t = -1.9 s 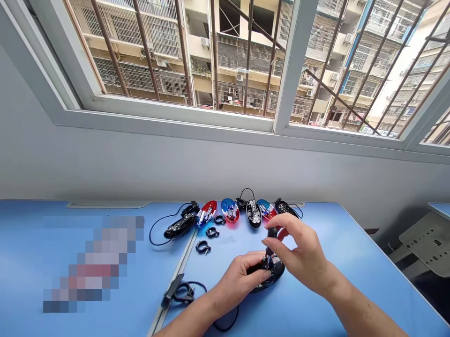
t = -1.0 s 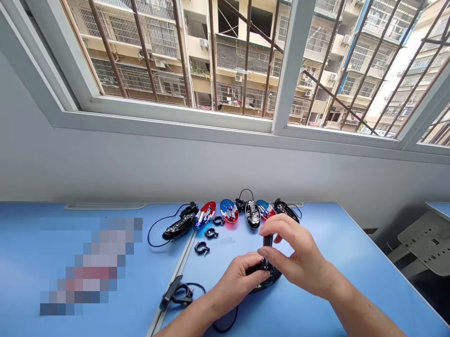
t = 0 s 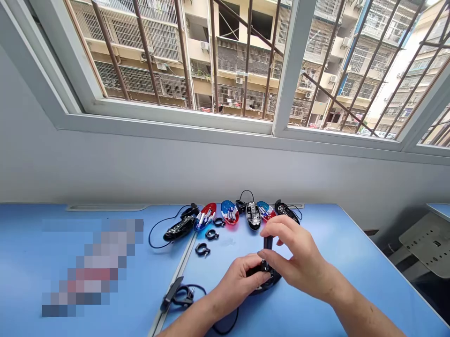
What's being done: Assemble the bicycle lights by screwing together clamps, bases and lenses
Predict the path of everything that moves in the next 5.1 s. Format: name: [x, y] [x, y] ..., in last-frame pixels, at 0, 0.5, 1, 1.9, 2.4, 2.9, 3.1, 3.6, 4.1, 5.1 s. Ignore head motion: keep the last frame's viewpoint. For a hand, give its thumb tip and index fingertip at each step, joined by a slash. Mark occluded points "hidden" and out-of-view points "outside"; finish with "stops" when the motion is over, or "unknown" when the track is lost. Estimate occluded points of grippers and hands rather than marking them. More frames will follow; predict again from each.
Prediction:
black-handled screwdriver: [268, 245] [267, 248] [267, 249] [280, 248] [282, 250] [276, 251] [275, 250] [273, 252] [272, 257] [298, 259]
left hand: [273, 273]/[273, 280] [274, 272]/[275, 280] [274, 272]/[276, 280] [274, 273]/[276, 278] [273, 272]/[276, 275] [273, 273]/[275, 274] [272, 270]/[274, 274] [272, 270]/[271, 278] [273, 270]/[270, 279] [272, 274]/[275, 271]
right hand: [269, 247]/[260, 240] [268, 251]/[258, 244] [270, 252]/[258, 245] [276, 252]/[258, 240] [276, 254]/[258, 240] [274, 253]/[255, 240] [267, 249]/[256, 244] [266, 249]/[258, 247] [268, 252]/[256, 249] [279, 253]/[262, 246]

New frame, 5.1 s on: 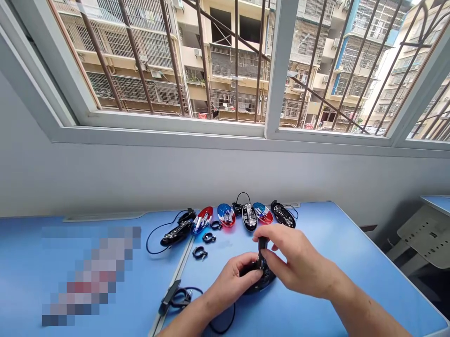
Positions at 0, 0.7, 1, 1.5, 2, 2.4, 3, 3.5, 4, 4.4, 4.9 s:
black-handled screwdriver: [262, 247] [262, 249] [262, 249] hidden [285, 275] [282, 276] [277, 286] stops
black ring clamp: [262, 265] [261, 264] [259, 261] [257, 257] [254, 250] [249, 247] [247, 245] [246, 245] [248, 245] stops
black oval light base with cable: [258, 277] [259, 276] [258, 276] [250, 286] stops
left hand: [266, 272]/[270, 269] [267, 270]/[273, 268] [265, 267]/[272, 262] [265, 265]/[271, 259] [260, 258]/[262, 254] [256, 253]/[258, 249] [253, 248]/[254, 245] [252, 250]/[255, 248] stops
right hand: [270, 251]/[253, 244] [269, 248]/[251, 243] [270, 247]/[251, 239] [272, 242]/[256, 231] [286, 242]/[283, 236] [283, 246]/[281, 244] [283, 239]/[279, 236] [253, 243]/[249, 238] [253, 250]/[248, 241] [252, 246]/[254, 244] [251, 247]/[250, 245]

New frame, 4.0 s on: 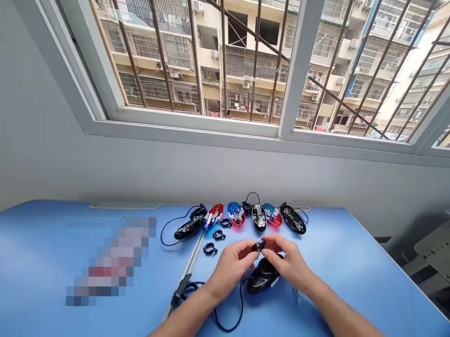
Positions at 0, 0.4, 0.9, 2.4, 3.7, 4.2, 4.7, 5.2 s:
black ring clamp: [259, 246] [261, 244] [261, 246] [257, 251] [257, 245] [264, 254] [199, 251] [177, 275]
small black screw: hidden hidden hidden hidden hidden hidden [230, 257] [220, 261]
left hand: [263, 251]/[265, 251] [263, 250]/[265, 245] [261, 253]/[266, 248] [259, 256]/[267, 250] [255, 252]/[266, 248] [263, 261]/[278, 265] [204, 248]/[207, 241] [182, 275]/[187, 267]
right hand: [264, 251]/[258, 242] [263, 247]/[264, 245] [262, 248]/[261, 246] [264, 254]/[260, 253] [262, 246]/[260, 247] [261, 249]/[259, 250] [233, 256]/[228, 263] [202, 270]/[202, 277]

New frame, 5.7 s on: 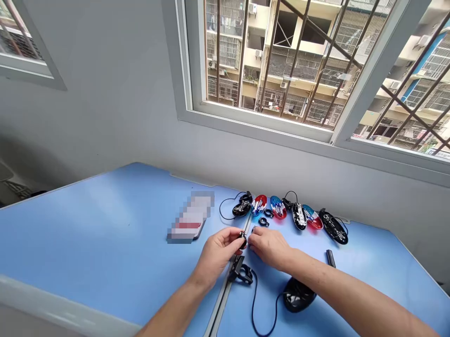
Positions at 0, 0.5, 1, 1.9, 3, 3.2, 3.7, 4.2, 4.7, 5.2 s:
black-handled screwdriver: [331, 262] [331, 262] [335, 269] [353, 247] [339, 221] [337, 220] [334, 221] [333, 222] stops
black ring clamp: [243, 240] [243, 240] [291, 238] [308, 243] [307, 239] [309, 241] [308, 241] [306, 243] [306, 245] [306, 248]
left hand: [248, 239]/[246, 236] [248, 237]/[246, 235] [295, 238]/[293, 233] [317, 243]/[312, 238] [318, 236]/[312, 240] [320, 235]/[316, 245] [318, 235]/[314, 245] [318, 238]/[313, 245] [316, 241]/[311, 248] [315, 244]/[311, 252]
right hand: [253, 245]/[252, 247] [268, 234]/[261, 235] [329, 261]/[330, 257] [352, 238]/[349, 239] [336, 222]/[342, 208] [333, 222]/[338, 208] [328, 222]/[332, 208] [326, 222]/[328, 210] stops

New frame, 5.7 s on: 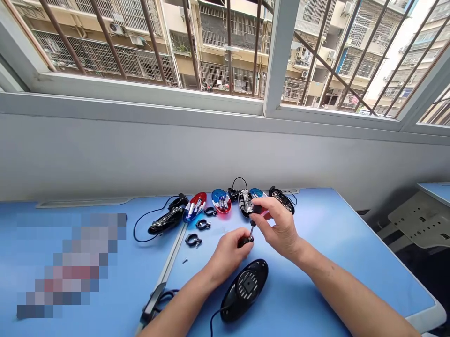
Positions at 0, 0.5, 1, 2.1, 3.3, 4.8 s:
left hand: [254, 244]/[251, 247] [245, 247]/[248, 250] stops
right hand: [255, 214]/[250, 205] [252, 219]/[245, 209] [255, 218]/[247, 207] [249, 224]/[245, 213] [254, 223]/[245, 212] [255, 225]/[244, 212]

